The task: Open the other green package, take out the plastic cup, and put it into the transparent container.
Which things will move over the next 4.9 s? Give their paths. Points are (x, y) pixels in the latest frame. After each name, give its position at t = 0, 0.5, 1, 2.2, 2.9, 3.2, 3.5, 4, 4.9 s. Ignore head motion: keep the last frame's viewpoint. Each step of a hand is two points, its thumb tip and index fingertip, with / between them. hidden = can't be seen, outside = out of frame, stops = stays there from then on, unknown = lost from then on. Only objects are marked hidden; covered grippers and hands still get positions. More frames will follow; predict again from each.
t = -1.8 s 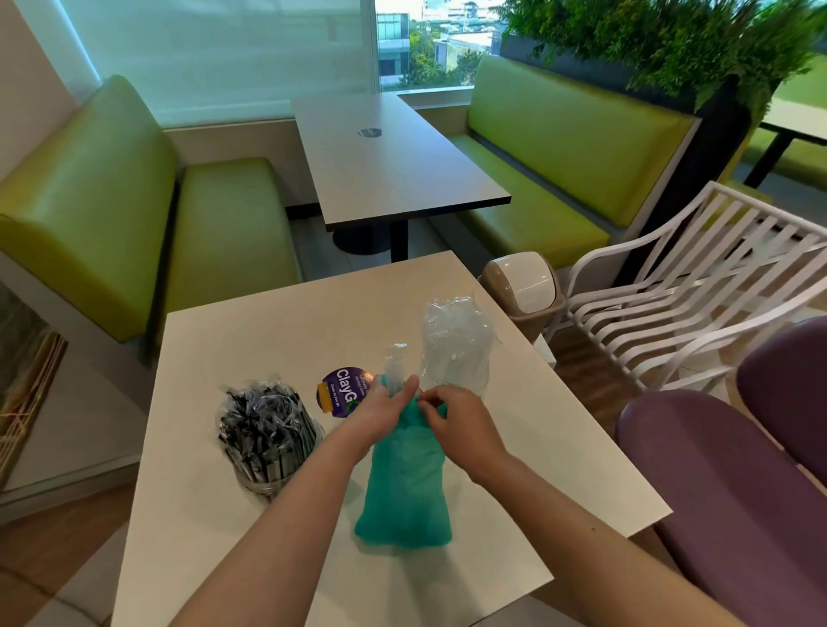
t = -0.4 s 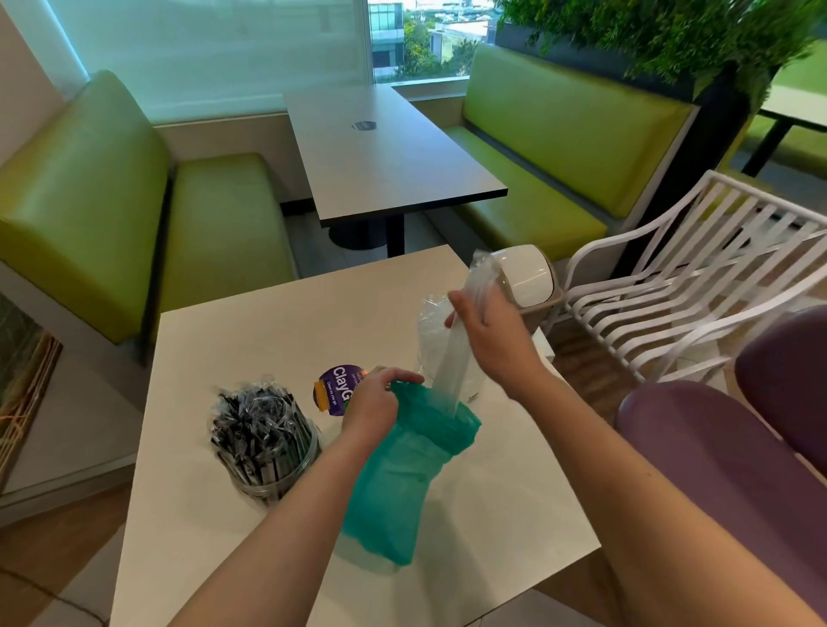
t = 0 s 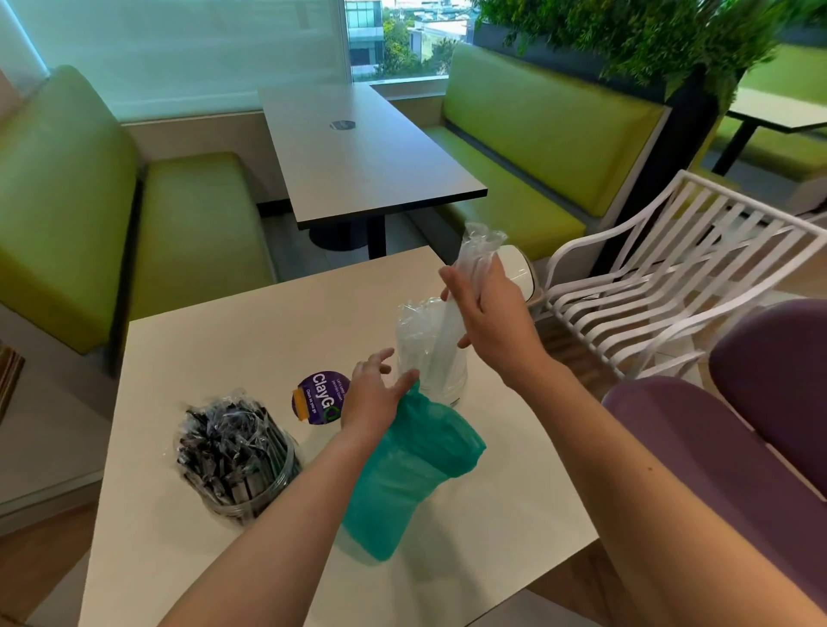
green plastic bag: (404, 465) (405, 467) (405, 463) (406, 464) (407, 464) (407, 464) (408, 466) (396, 485) (402, 511)
bunch of clear wrapped straws: (459, 308) (448, 307) (443, 327) hidden hidden hidden hidden hidden hidden
left hand: (416, 366)/(392, 348) (418, 372)/(395, 345) (416, 372)/(394, 346) (417, 374)/(395, 347) (416, 373)/(395, 348) (418, 373)/(396, 344) (418, 374)/(399, 346) (408, 386)/(393, 383) (418, 437)/(409, 445)
right hand: (445, 267)/(457, 270) (428, 280)/(440, 275) (421, 333)/(448, 277) (399, 319)/(415, 294) (398, 336)/(399, 309) (415, 334)/(431, 308) (422, 333)/(423, 305) (429, 376)/(438, 371) (426, 422)/(425, 418)

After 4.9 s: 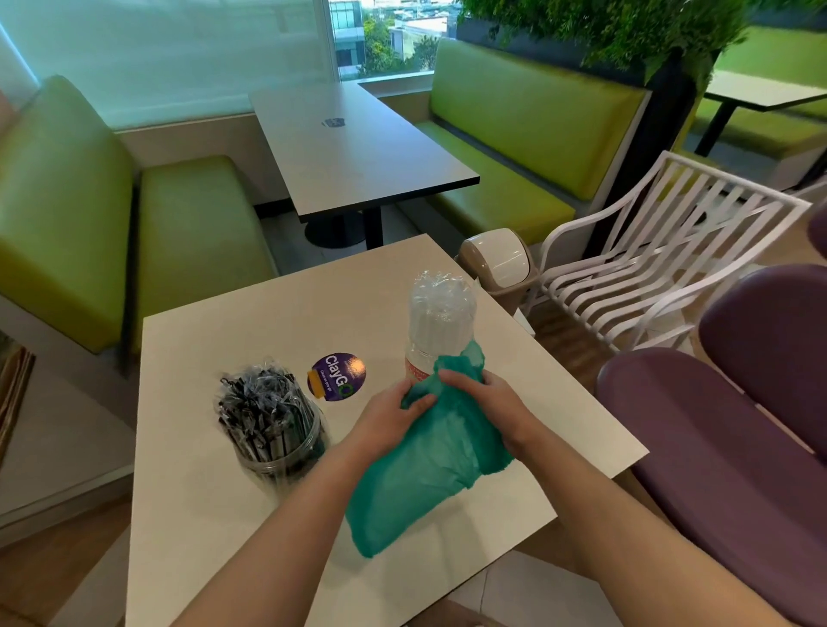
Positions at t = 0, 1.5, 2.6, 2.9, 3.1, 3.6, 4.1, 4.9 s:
green plastic bag: (424, 459) (429, 453) (439, 461) (441, 434) (444, 417) (492, 399) (510, 393) (510, 399)
left hand: (434, 394)/(426, 402) (436, 466)/(428, 432) (438, 475)/(432, 437) (437, 439)/(425, 421) (444, 411)/(433, 407) (474, 450)/(452, 397) (478, 423)/(463, 394) (461, 375)/(478, 404)
right hand: (441, 377)/(439, 377) (488, 415)/(479, 394) (464, 385)/(467, 376) (516, 323)/(517, 323) (504, 361)/(507, 362) (497, 426)/(486, 402) (520, 413)/(507, 391) (504, 410)/(501, 403)

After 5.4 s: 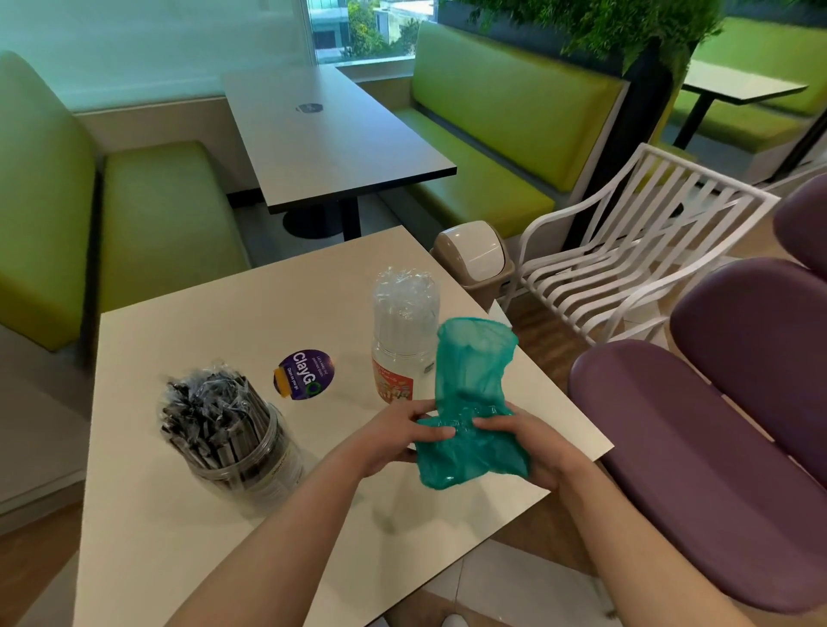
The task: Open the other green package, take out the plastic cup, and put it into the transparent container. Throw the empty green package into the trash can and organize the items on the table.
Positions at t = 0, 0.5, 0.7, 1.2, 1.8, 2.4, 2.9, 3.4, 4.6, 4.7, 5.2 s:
green plastic bag: (470, 414) (458, 421) (453, 431) (449, 428) (489, 406) (514, 339) (506, 281) (490, 255) hidden hidden hidden
left hand: (456, 431)/(458, 405) (425, 423)/(441, 406) (430, 401)/(447, 399) (445, 430)/(430, 404) (475, 403)/(473, 406) (506, 325)/(493, 327) (493, 264)/(488, 277) (476, 255)/(466, 255) (473, 279)/(469, 282) (477, 289)/(474, 293) (444, 353)/(438, 351)
right hand: (472, 421)/(462, 404) (509, 382)/(466, 406) (468, 422)/(466, 407) (470, 415)/(472, 400) (503, 406)/(496, 393) (525, 330)/(528, 318) (516, 281)/(513, 265) (503, 251)/(498, 248) (493, 278)/(488, 280) (493, 288)/(490, 291) (466, 327)/(462, 334)

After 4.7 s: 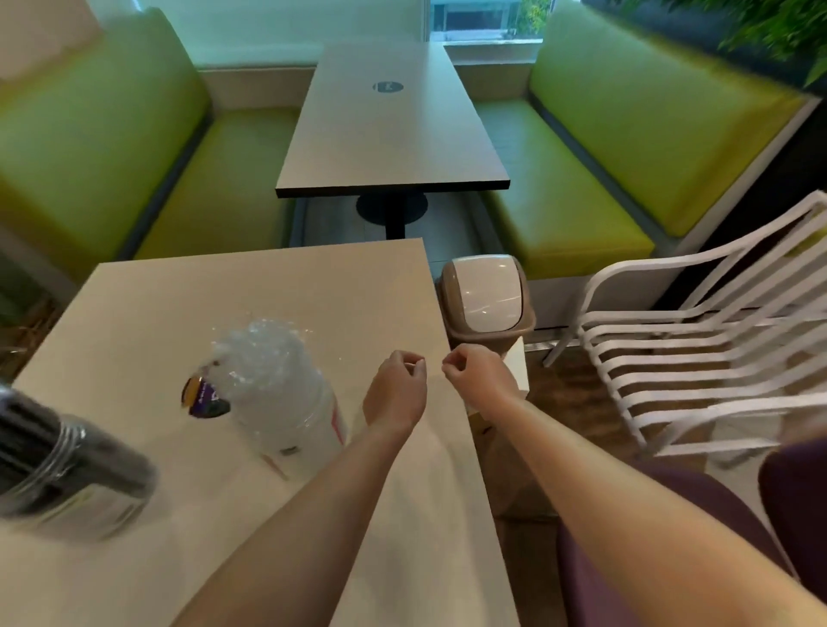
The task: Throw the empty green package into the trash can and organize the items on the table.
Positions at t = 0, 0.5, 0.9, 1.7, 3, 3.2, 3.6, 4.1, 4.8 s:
transparent jar of clear straws with red label: (280, 401) (280, 401) (281, 392) (307, 280) (327, 223) stops
left hand: (418, 358)/(419, 360) (289, 449)/(289, 440) (289, 440)/(222, 397) (316, 301)/(275, 271) (329, 214)/(298, 207) (318, 220)/(283, 212) (271, 262)/(264, 261) (137, 401)/(152, 405) outside
right hand: (445, 361)/(444, 363) (345, 419)/(341, 424) (310, 410)/(326, 388) (326, 280)/(335, 270) (333, 208)/(347, 215) (338, 216)/(354, 216) (299, 267)/(310, 263) (174, 403)/(185, 402) (39, 479)/(64, 462)

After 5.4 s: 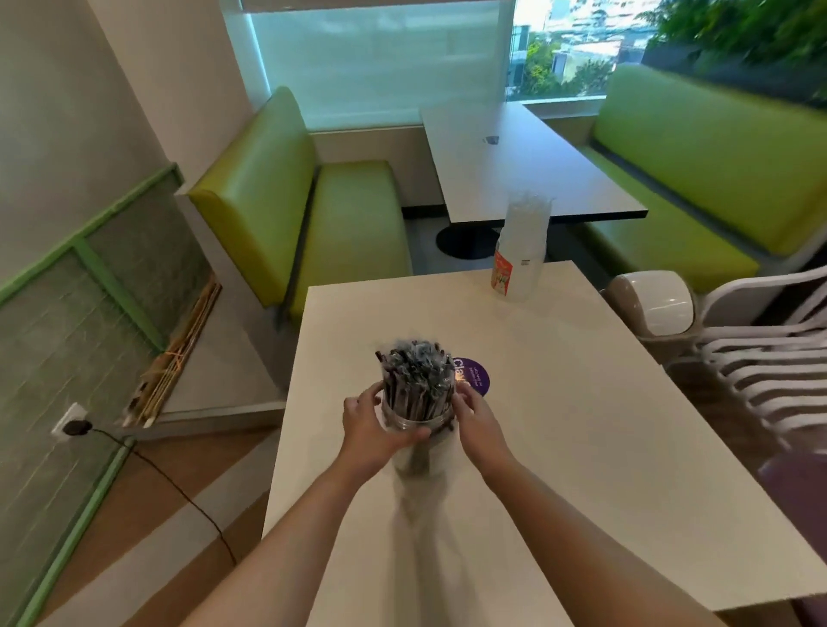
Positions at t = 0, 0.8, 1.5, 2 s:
transparent jar of black wrapped straws: (417, 398) (436, 297) (442, 256) (442, 249)
left hand: (429, 433)/(384, 383) (458, 309)/(411, 285) (458, 254)/(426, 248) (455, 249)/(419, 241)
right hand: (456, 391)/(452, 381) (464, 285)/(463, 291) (460, 248)/(461, 248) (463, 240)/(463, 241)

